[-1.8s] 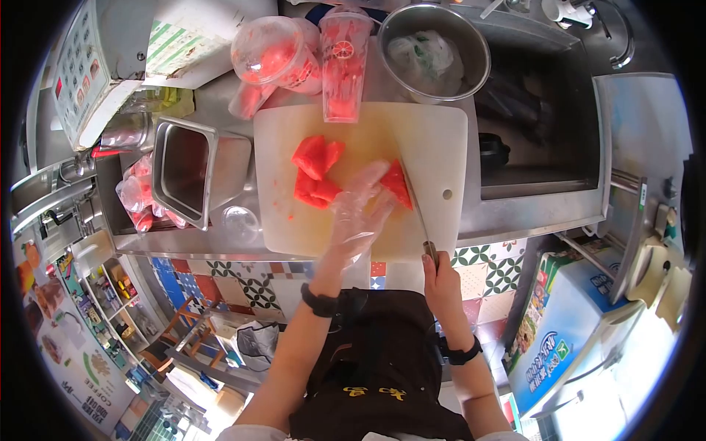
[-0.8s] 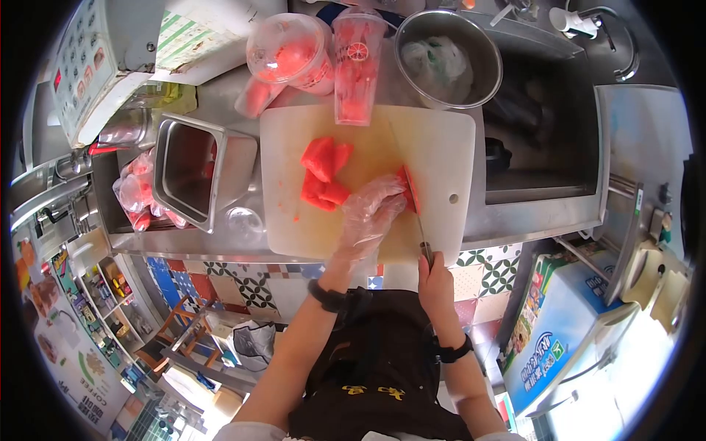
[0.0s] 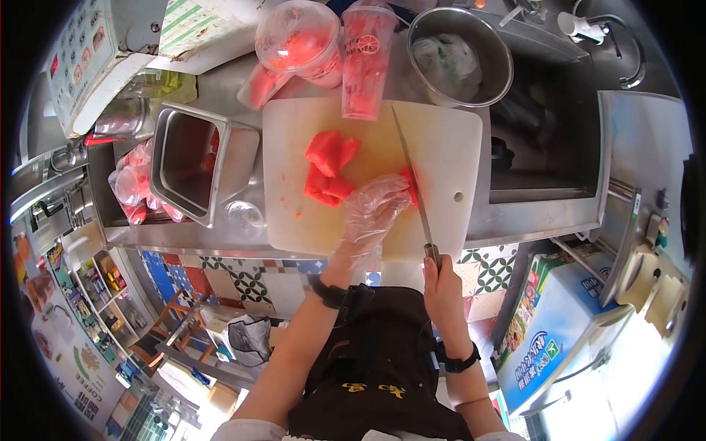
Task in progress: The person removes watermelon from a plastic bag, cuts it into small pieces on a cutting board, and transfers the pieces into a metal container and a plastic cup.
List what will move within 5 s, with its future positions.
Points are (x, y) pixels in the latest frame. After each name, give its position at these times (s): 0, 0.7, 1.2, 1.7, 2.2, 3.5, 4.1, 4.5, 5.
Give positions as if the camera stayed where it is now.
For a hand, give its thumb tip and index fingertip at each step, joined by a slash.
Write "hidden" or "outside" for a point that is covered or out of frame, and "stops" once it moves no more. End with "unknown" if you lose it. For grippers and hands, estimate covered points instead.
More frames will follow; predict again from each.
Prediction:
kitchen knife: (421, 206) (416, 203) (418, 202) (406, 194) (452, 213) (418, 210) (410, 216) (402, 225) (386, 225)
triangular watermelon piece: (410, 186) (410, 184) (407, 185) (411, 186) (419, 196) (414, 201) stops
left hand: (405, 202)/(405, 186) (399, 199)/(394, 182) (399, 200)/(393, 179) (394, 200)/(396, 180) (405, 197)/(430, 177) (409, 214)/(404, 194) (399, 228)/(391, 192) (391, 232)/(385, 191) (374, 235)/(364, 180)
right hand: (429, 260)/(433, 266) (423, 258)/(426, 265) (421, 258)/(422, 265) (407, 250)/(413, 253) (449, 271)/(447, 275) (426, 259)/(433, 260) (413, 269)/(421, 269) (401, 273)/(409, 274) (386, 278)/(397, 282)

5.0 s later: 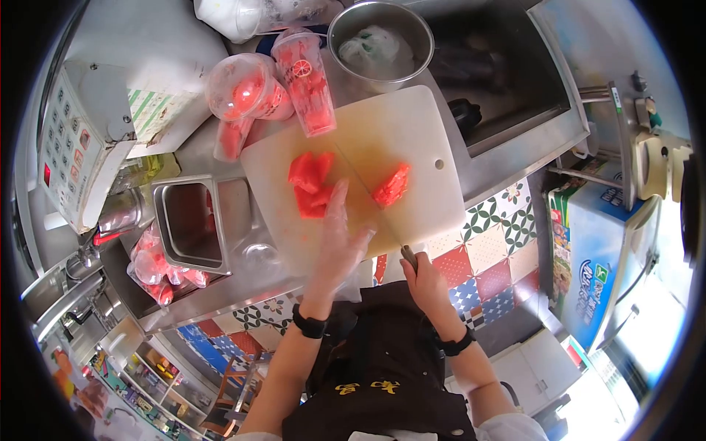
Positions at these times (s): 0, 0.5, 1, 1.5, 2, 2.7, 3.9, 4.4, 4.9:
kitchen knife: (384, 216) (424, 199) (399, 212) (376, 222) (374, 255) (424, 205) (412, 248) (411, 238) (412, 221)
triangular watermelon piece: (392, 186) (394, 182) (373, 184) (347, 188) (311, 194) (185, 225) hidden hidden hidden
watermelon chunk: (312, 202) (312, 202) (312, 202) (312, 202) (312, 202) (312, 202) (359, 203) (372, 201) (397, 206)
left hand: (372, 227)/(344, 182) (397, 196)/(382, 164) (387, 170)/(379, 148) (345, 180)/(330, 153) (271, 193)/(283, 157) (253, 222)/(238, 206) (300, 165)/(369, 189) (300, 166)/(362, 182) (343, 169)/(393, 187)
right hand: (403, 263)/(415, 264) (435, 249)/(438, 257) (404, 253)/(411, 251) (406, 292)/(416, 277) (428, 330)/(437, 307) (439, 283)/(444, 281) (457, 308)/(459, 300) (454, 305)/(460, 294) (446, 285)/(454, 280)

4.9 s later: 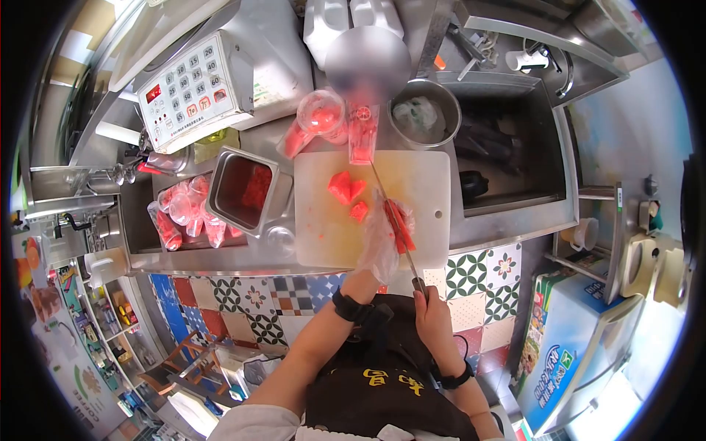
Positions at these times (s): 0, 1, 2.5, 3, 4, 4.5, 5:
watermelon chunk: (398, 226) (409, 221) (401, 212) stops
left hand: (375, 190)/(400, 210) (395, 193)/(412, 204) (401, 221)/(396, 205) (400, 218)/(397, 206) (400, 216)/(398, 205) (395, 217)/(393, 208) (393, 219)/(390, 212)
right hand: (415, 294)/(422, 295) (412, 280)/(412, 290) (426, 271)/(429, 275) (421, 269)/(428, 274) (415, 269)/(422, 273) (413, 270)/(419, 276) (411, 275)/(416, 280)

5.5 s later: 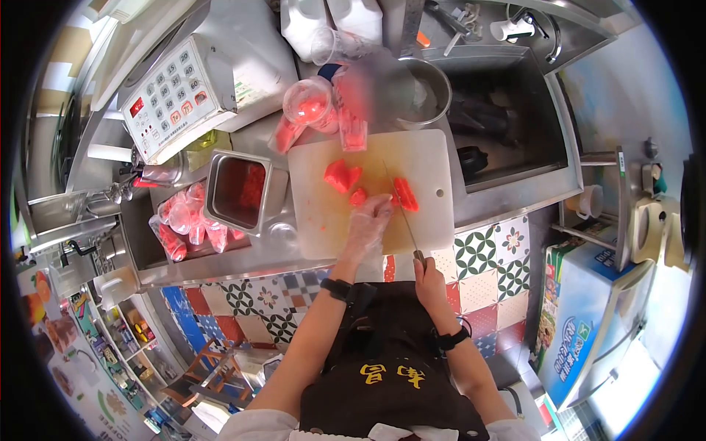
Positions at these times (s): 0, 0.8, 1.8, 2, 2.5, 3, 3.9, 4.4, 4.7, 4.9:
kitchen knife: (406, 220) (441, 222) (418, 214) (415, 213) (409, 222) (400, 225) (386, 230) (416, 219) (409, 217) (405, 219)
watermelon chunk: (404, 195) (410, 201) (405, 210) (404, 209) (403, 210) (403, 210) (403, 210) (414, 206) hidden hidden
left hand: (387, 207)/(388, 199) (402, 194)/(417, 184) (408, 221)/(408, 202) (403, 222)/(403, 200) (389, 227)/(381, 192) (377, 226)/(365, 186) (373, 222)/(352, 186) (424, 204)/(418, 187) (412, 193)/(408, 181) (404, 188)/(399, 179)
right hand: (417, 262)/(422, 265) (446, 265)/(447, 270) (427, 248)/(435, 251) (425, 249)/(434, 252) (418, 255)/(427, 259) (409, 261)/(419, 266) (400, 272)/(411, 275) (423, 257)/(423, 266) (414, 255)/(413, 265) (407, 261)/(408, 256)

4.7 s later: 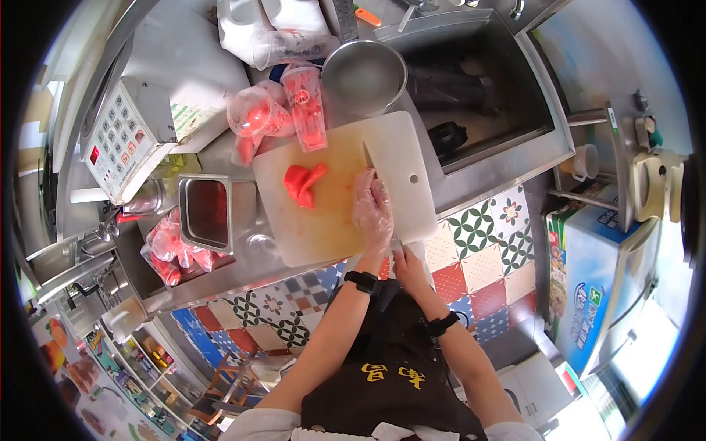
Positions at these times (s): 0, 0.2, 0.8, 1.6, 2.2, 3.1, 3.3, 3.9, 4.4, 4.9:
kitchen knife: (386, 209) (380, 213) (355, 220) (292, 245) (391, 208) (396, 209) (390, 214) (381, 219) (378, 218) (376, 211)
thick watermelon chunk: (296, 180) (296, 180) (296, 180) (296, 180) (299, 173) (355, 192) (370, 191) (370, 189) (366, 193) (367, 196)
left hand: (379, 185)/(373, 173) (369, 182)/(363, 172) (327, 185)/(320, 173) (206, 213)/(198, 205) (296, 183)/(293, 164) (331, 172)/(355, 182) (345, 167)/(368, 176) (335, 173)/(360, 172) stops
right hand: (396, 249)/(397, 258) (388, 257)/(389, 251) (371, 272)/(380, 274) (309, 278)/(320, 269) (410, 257)/(416, 265) (408, 264)/(412, 266) (408, 270)/(414, 270) (398, 277)/(408, 272) (397, 275)/(408, 272) (391, 258)/(402, 257)

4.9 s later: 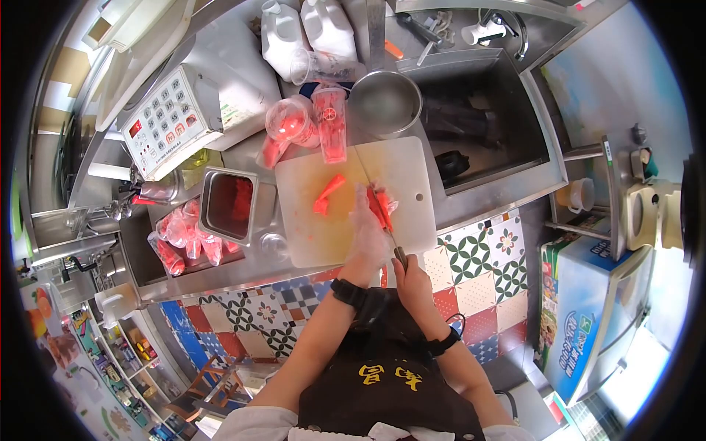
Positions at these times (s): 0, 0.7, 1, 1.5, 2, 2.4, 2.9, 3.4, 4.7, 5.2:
kitchen knife: (385, 219) (379, 226) (376, 229) (377, 226) (368, 220) (367, 217) (368, 224) (367, 223) (410, 229) (411, 229)
thick watermelon chunk: (378, 206) (366, 206) (366, 205) (371, 211) (365, 209) (357, 203) (354, 201) (363, 204) (355, 202) (355, 202)
left hand: (359, 184)/(378, 184) (342, 185)/(371, 184) (338, 183)/(369, 185) (344, 185)/(374, 191) (344, 184)/(364, 183) (337, 181)/(358, 177) (330, 179)/(359, 177) (334, 183)/(364, 182) (382, 233)/(389, 215) (386, 226)/(391, 214)

